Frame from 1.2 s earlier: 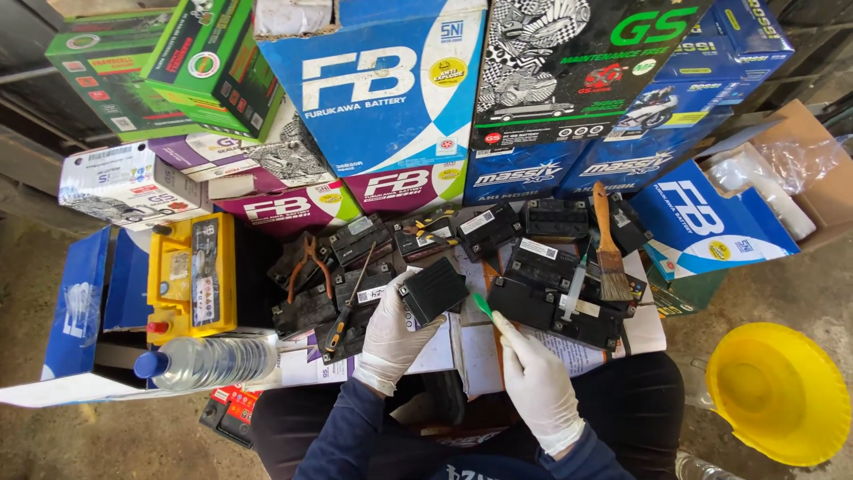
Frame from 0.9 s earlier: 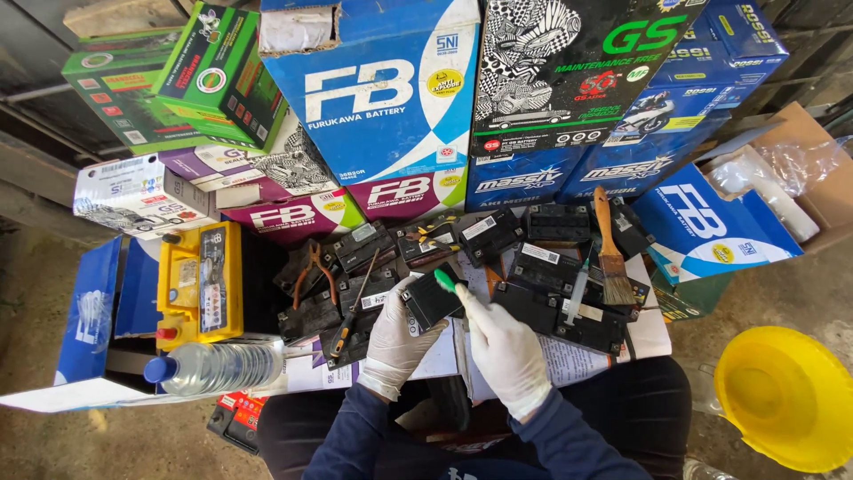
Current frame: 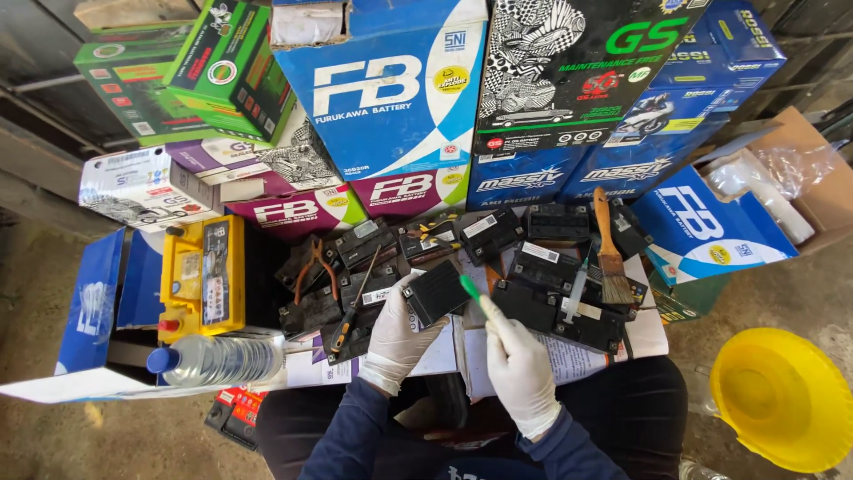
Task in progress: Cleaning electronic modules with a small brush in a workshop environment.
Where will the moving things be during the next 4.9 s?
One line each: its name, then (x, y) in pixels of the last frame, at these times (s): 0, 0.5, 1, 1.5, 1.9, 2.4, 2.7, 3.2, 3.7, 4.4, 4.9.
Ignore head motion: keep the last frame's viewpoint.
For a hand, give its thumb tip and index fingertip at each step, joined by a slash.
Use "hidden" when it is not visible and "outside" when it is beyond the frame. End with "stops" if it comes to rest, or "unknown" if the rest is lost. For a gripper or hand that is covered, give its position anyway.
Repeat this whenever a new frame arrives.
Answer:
green and white toothbrush: (480, 300) (491, 270) (496, 278) (491, 272) (456, 280) (426, 292) (477, 269) (475, 284) (496, 315) (480, 295) (466, 297)
left hand: (445, 319)/(416, 274) (449, 323)/(415, 275) (448, 322)/(414, 273) (451, 317)/(418, 276) (450, 316)/(414, 276) (445, 317)/(408, 280) (449, 316)/(412, 276) (451, 319)/(399, 272) (438, 278)/(431, 260) (432, 280)/(430, 263) (426, 279)/(430, 264)
right hand: (493, 330)/(486, 299) (507, 300)/(492, 271) (508, 301)/(497, 274) (502, 296)/(494, 272) (472, 302)/(460, 274) (445, 314)/(429, 287) (490, 294)/(482, 266) (486, 307)/(477, 281) (510, 348)/(502, 315) (492, 325)/(486, 293) (480, 325)/(471, 295)

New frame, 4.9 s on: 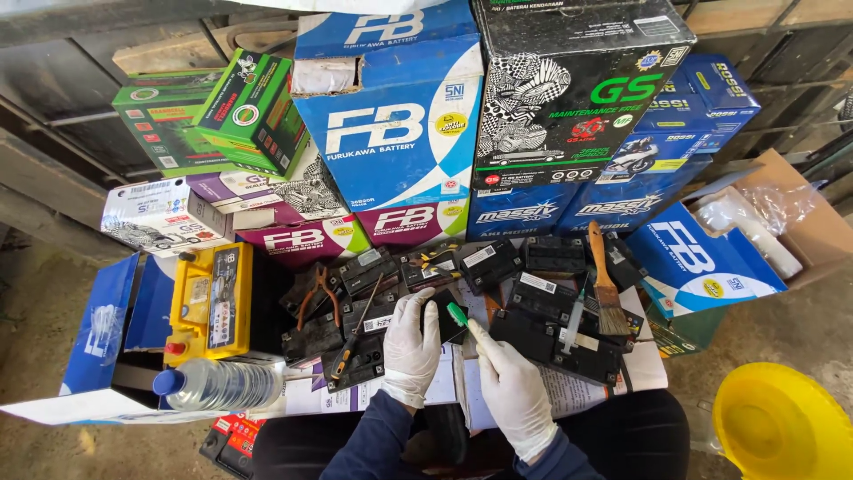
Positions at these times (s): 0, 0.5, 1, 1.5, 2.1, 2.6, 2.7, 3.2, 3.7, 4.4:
green and white toothbrush: (468, 324) (451, 340) (441, 330) (441, 327) (463, 314) (461, 315) (447, 334) (445, 334) (457, 318) (447, 334)
right hand: (481, 352)/(472, 322) (465, 366)/(451, 334) (459, 363)/(446, 331) (457, 359)/(446, 329) (474, 343)/(466, 312) (473, 346)/(464, 314) (457, 363)/(446, 329) (458, 363)/(444, 332) (470, 348)/(462, 314) (457, 361)/(448, 331)

